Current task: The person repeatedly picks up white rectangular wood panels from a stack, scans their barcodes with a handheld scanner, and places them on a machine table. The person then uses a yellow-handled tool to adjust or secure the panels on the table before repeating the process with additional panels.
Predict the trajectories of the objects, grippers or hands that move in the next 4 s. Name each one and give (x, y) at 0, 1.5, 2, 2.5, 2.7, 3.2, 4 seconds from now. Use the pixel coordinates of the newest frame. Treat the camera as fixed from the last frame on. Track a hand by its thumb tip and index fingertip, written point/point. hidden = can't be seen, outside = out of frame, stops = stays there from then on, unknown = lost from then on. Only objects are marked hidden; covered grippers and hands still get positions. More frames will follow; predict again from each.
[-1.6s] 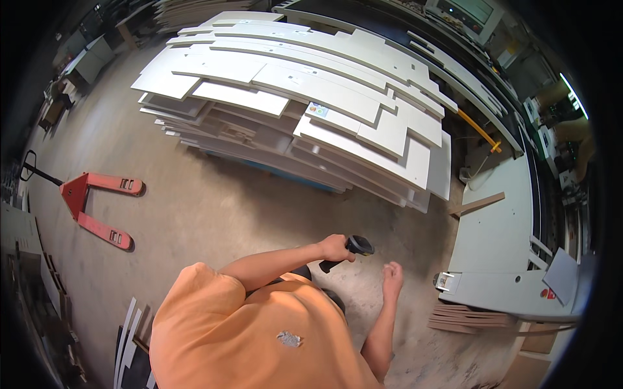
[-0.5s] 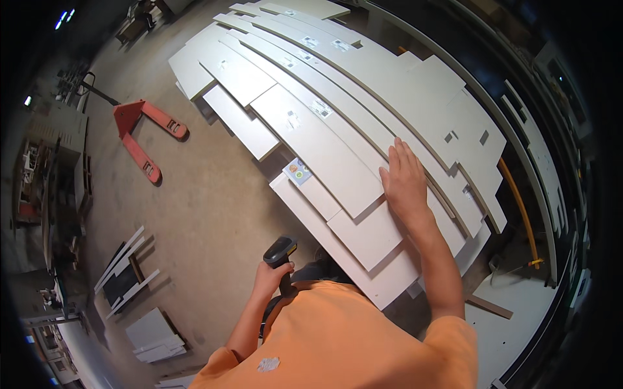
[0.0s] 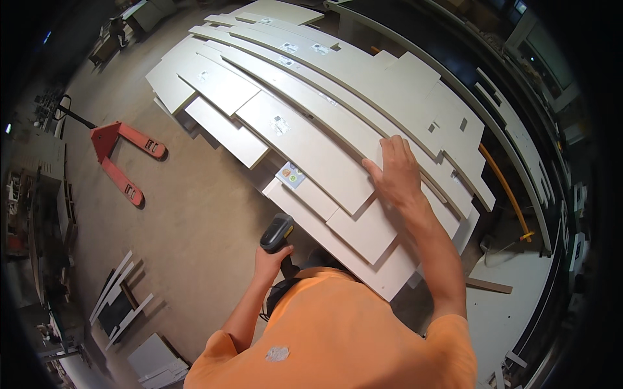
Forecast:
black handheld barcode scanner: (278, 238) (414, 194) (437, 248) (480, 275) (489, 258) (495, 200) (499, 214)
white labelled panel strip: (341, 95) (424, 149) (472, 200) (511, 215) (515, 206) (504, 160) (498, 146)
pair of white labelled panel strips: (336, 119) (397, 148) (458, 210) (501, 235) (511, 227) (509, 181) (504, 165)
left hand: (291, 246)/(288, 245) (425, 195)/(421, 199) (444, 253)/(437, 237) (485, 282)/(478, 266) (496, 264)/(487, 249) (501, 201)/(493, 200) (504, 216)/(498, 214)
right hand: (370, 163)/(383, 146) (427, 218)/(448, 174) (471, 252)/(459, 234) (509, 268)/(497, 248) (513, 254)/(501, 236) (509, 206)/(495, 191) (513, 196)/(505, 186)

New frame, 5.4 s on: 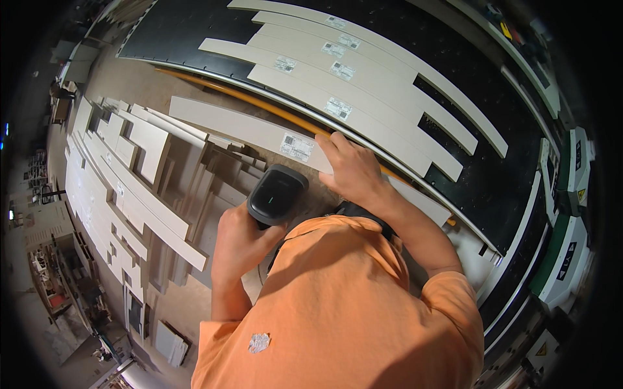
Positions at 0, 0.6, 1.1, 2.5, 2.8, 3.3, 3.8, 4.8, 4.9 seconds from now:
black handheld barcode scanner: (275, 197) (308, 120) (322, 105) (375, 100) (312, 161) (271, 228) (206, 181) (278, 104) (279, 100)
white labelled panel strip: (307, 152) (339, 133) (353, 115) (388, 96) stops
pair of white labelled panel strips: (139, 214) (139, 214) (139, 214) (139, 214) (139, 214) (138, 204) (219, 148) (352, 112) (351, 113)
long white labelled panel strip: (380, 41) (380, 41) (380, 41) (405, 21) (419, 29) stops
row of white labelled panel strips: (341, 76) (341, 76) (341, 76) (396, 53) (391, 57) stops
left hand: (278, 225)/(269, 216) (316, 121)/(319, 127) (329, 107)/(329, 118) (388, 111)/(386, 113) (325, 164)/(328, 165) (257, 206)/(266, 207) (211, 179)/(218, 174) (279, 123)/(269, 127) (281, 118)/(271, 123)
right hand: (328, 170)/(322, 140) (343, 153)/(345, 131) (364, 107)/(372, 92) (438, 48)/(447, 37) (251, 126)/(243, 91) (159, 218)/(146, 177) (282, 176)/(272, 126) (404, 178)/(418, 149) (404, 179)/(419, 149)

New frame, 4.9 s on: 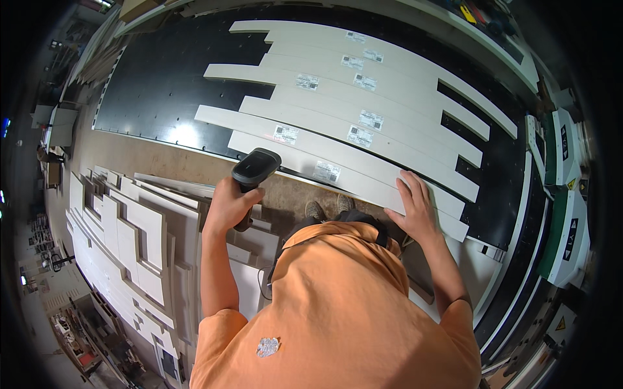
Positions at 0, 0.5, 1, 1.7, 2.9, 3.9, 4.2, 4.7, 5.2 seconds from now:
black handheld barcode scanner: (253, 172) (265, 180) (289, 197) (219, 223) (282, 153) (356, 28) (357, 36) (337, 30) (331, 83)
yellow-handled tool: hidden hidden hidden hidden (429, 233) (383, 258) (440, 245) (459, 270) hidden
pair of white labelled panel strips: (327, 160) (329, 162) (329, 163) (346, 149) (339, 167) stops
left hand: (259, 191)/(252, 195) (270, 201)/(263, 202) (291, 217)/(279, 218) (230, 237)/(228, 241) (287, 165)/(286, 166) (364, 27)/(353, 37) (364, 34)/(361, 41) (345, 26)/(347, 31) (334, 82)/(336, 94)
right hand: (392, 211)/(400, 181) (392, 210)/(401, 181) (392, 210)/(401, 180) (387, 198)/(380, 171) (419, 242)/(433, 243) (379, 278)/(378, 275) (424, 253)/(424, 257) (461, 265)/(455, 258) (477, 258)/(472, 259)

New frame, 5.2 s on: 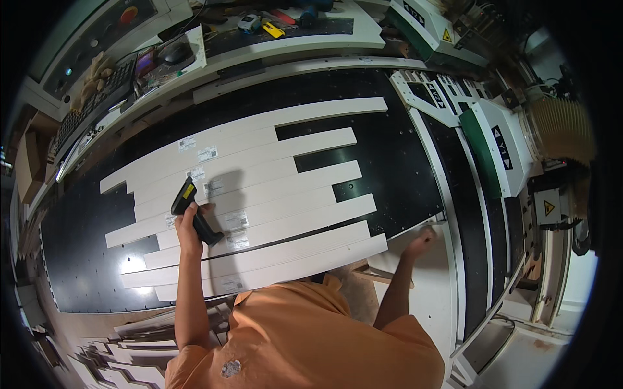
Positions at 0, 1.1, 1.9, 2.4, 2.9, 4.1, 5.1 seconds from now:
black handheld barcode scanner: (191, 204) (199, 216) (185, 241) (182, 252) (180, 255) (187, 295) outside
white panel strip with drilled holes: (282, 71) (202, 95) (234, 223) (234, 229) (232, 231) (189, 310) outside
long white labelled panel strip: (224, 131) (224, 131) (224, 131) (224, 116) (264, 75) hidden hidden
left hand: (193, 203)/(201, 209) (205, 216)/(209, 219) (186, 238)/(187, 235) (182, 250)/(187, 247) (180, 253)/(185, 249) (194, 298)/(187, 282) outside
right hand: (423, 228)/(420, 231) (227, 95)/(229, 83) (241, 179)/(233, 150) (232, 127)/(230, 109) (282, 80)/(283, 74) (295, 182)/(276, 154) outside

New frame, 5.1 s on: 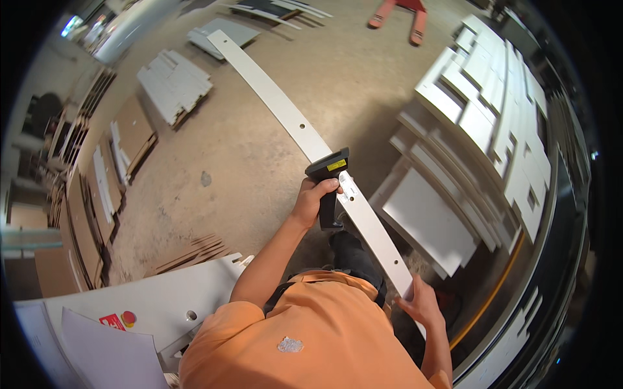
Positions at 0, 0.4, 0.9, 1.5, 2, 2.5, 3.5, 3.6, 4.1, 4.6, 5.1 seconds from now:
black handheld barcode scanner: (328, 175) (221, 134) (225, 102) (176, 116) (160, 128) (162, 101) (263, 130) (272, 169) (328, 241) (442, 172) (427, 156)
white panel strip with drilled holes: (336, 180) (221, 103) (196, 74) (171, 54) (160, 56) (156, 58) hidden hidden hidden hidden hidden
left hand: (332, 181)/(340, 176) (223, 129)/(231, 134) (226, 98)/(233, 103) (176, 112)/(180, 115) (160, 125)/(165, 128) (163, 98)/(168, 102) (260, 136)/(258, 141) (267, 175)/(264, 178) (317, 244)/(312, 240) (428, 174)/(432, 175) (423, 168)/(426, 162)
right hand: (399, 301)/(411, 282) (386, 235)/(391, 221) (287, 121)/(292, 109) (216, 79)/(222, 73) (183, 82)/(188, 75) (211, 98)/(217, 96) (282, 241)/(281, 244) (287, 254)/(285, 254) (322, 279)/(319, 279) (515, 206)/(522, 214) (526, 133)/(532, 143)

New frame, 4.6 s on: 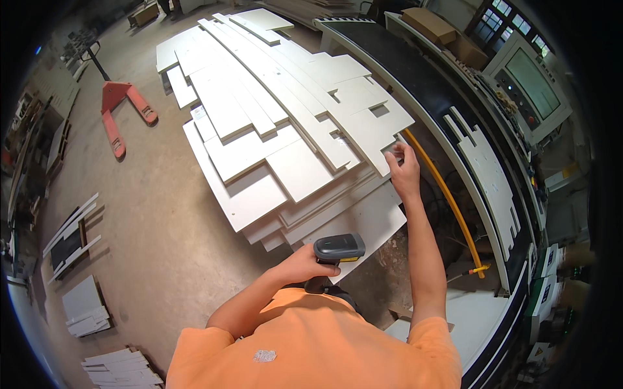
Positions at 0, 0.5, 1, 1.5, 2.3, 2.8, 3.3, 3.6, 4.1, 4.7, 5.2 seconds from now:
black handheld barcode scanner: (337, 253) (308, 247) (347, 241) (374, 235) (408, 164) (420, 182) (448, 190) (453, 183) (463, 184) (454, 174) (453, 167)
short white labelled panel strip: hidden hidden (307, 56) (323, 62) (378, 136) (391, 158) (454, 165) (479, 184) (482, 187) (478, 182) (478, 180)
narrow white labelled panel strip: (316, 97) (317, 98) (326, 110) (368, 109) (443, 198) (433, 200) (457, 204) (463, 203) (468, 192) (464, 196) (465, 191)
left hand: (336, 273)/(336, 265) (320, 260)/(312, 249) (364, 251)/(352, 245) (388, 248)/(381, 240) (420, 167)/(410, 167) (428, 191)/(422, 183) (453, 200)/(450, 196) (458, 191)/(454, 187) (468, 193)/(465, 187) (458, 180)/(455, 178) (457, 170)/(453, 171)
right hand: (387, 155)/(396, 146) (309, 76)/(319, 72) (306, 84)/(314, 71) (396, 166)/(400, 141) (459, 255)/(464, 237) (440, 209)/(438, 191) (466, 216)/(469, 208) (481, 228)/(487, 218) (481, 231)/(491, 223) (482, 220)/(492, 219) (483, 216)/(491, 218)

